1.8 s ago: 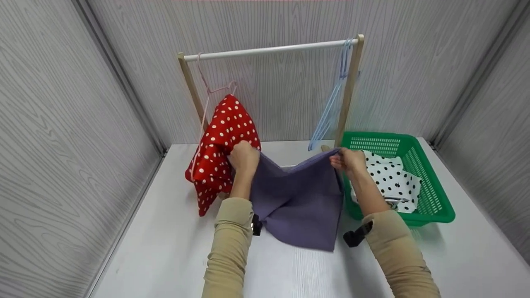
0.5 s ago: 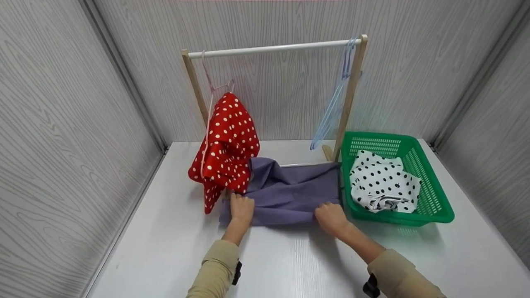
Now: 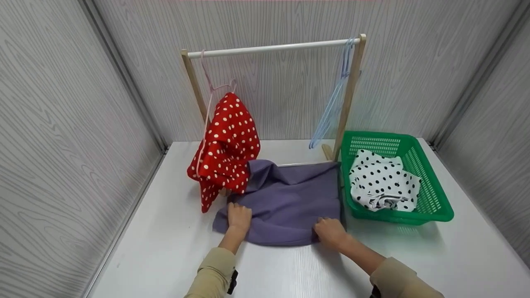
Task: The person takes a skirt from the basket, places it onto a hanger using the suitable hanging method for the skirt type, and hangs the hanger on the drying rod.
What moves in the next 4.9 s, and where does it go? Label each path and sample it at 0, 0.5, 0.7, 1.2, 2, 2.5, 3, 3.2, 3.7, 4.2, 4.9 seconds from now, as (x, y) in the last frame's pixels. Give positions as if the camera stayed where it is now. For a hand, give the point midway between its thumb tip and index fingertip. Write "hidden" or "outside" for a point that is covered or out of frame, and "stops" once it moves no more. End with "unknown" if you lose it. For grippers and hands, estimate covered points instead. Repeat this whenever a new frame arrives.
purple skirt: (285, 204) (280, 204) (279, 205) (278, 201) (276, 202) stops
light blue hanger: (334, 99) (334, 99) (334, 99) (334, 99) (334, 99) (334, 99) (334, 99) (334, 99) (338, 96) (339, 91) (324, 94)
left hand: (243, 210) (238, 217) (237, 216) (271, 216) (255, 214) (286, 229) stops
right hand: (317, 227) (312, 217) (311, 214) (314, 205) (303, 217) (305, 211) (309, 116) (308, 111) (321, 107) (329, 95) (318, 90)

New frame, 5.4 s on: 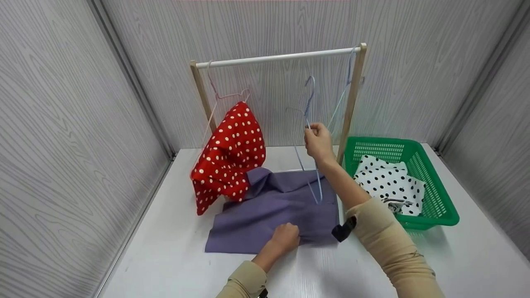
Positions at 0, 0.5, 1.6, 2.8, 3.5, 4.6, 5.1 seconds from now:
purple skirt: (278, 210) (279, 212) (270, 208) (267, 209) (275, 213) hidden (278, 214)
light blue hanger: (309, 139) (312, 177) (339, 192) (327, 201) (318, 198) (299, 203) (297, 203)
left hand: (291, 233) (307, 233) (298, 200) (296, 196) (307, 226) (302, 217) (301, 218)
right hand: (302, 124) (305, 155) (328, 172) (328, 175) (317, 180) unknown

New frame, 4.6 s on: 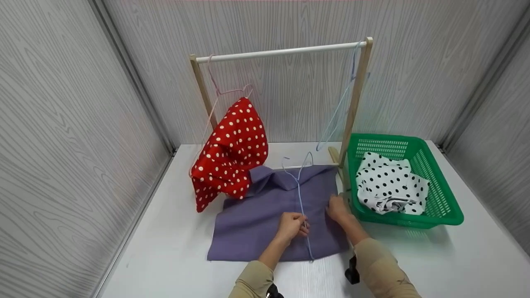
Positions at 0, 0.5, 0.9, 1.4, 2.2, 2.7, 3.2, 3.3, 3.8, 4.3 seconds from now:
purple skirt: hidden (279, 212) (285, 213) (299, 212) (298, 211) (295, 211) (292, 211) (292, 211) (294, 215) (296, 216)
light blue hanger: (301, 201) (299, 201) (295, 202) (288, 199) (307, 191) (311, 193) (313, 196) stops
left hand: (304, 215) (303, 216) (299, 216) (292, 214) (305, 206) (310, 211) (311, 213) (307, 211) (288, 188) (283, 175)

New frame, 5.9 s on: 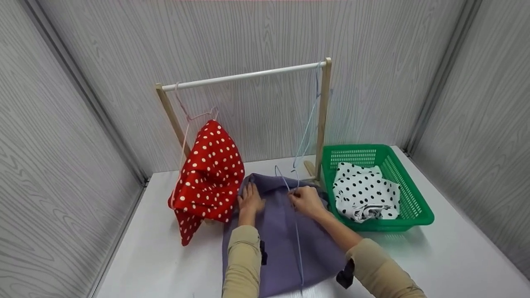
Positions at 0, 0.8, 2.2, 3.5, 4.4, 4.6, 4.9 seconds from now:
purple skirt: (282, 232) (285, 236) (290, 224) (262, 198) (243, 177) stops
light blue hanger: (295, 217) (297, 211) (280, 195) (250, 157) (222, 128) (220, 130) (220, 135)
left hand: (255, 186) (256, 208) (284, 217) (254, 177) (230, 147) (227, 148) (223, 150)
right hand: (285, 191) (288, 180) (310, 186) (335, 211) stops

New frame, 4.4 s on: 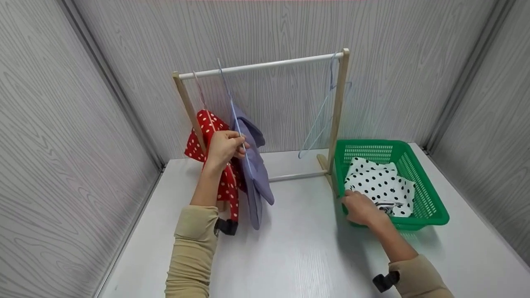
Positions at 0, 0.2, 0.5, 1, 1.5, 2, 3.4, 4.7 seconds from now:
white skirt with black polka dots: (379, 186) (379, 186) (379, 186) (379, 186) (379, 186) (377, 186) (372, 186) (322, 181)
left hand: (242, 136) (239, 137) (235, 139) (274, 166) (344, 208) (368, 208) (336, 169) (273, 158)
right hand: (343, 207) (343, 206) (343, 207) (348, 205) (372, 202) (401, 216) (404, 217) (405, 215)

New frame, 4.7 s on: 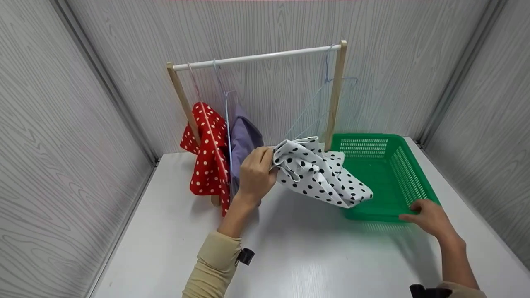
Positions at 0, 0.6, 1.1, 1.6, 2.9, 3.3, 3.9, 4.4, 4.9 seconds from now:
white skirt with black polka dots: (319, 174) (303, 186) (296, 200) (309, 200) (309, 206) (314, 206) (318, 203) (315, 180) (307, 181)
left hand: (269, 152) (261, 164) (259, 172) (278, 173) (280, 182) (276, 177) (291, 175) (280, 149) (280, 154)
right hand: (400, 208) (399, 208) (399, 206) (344, 191) (301, 185) (303, 177) (313, 167) (305, 136) (304, 129)

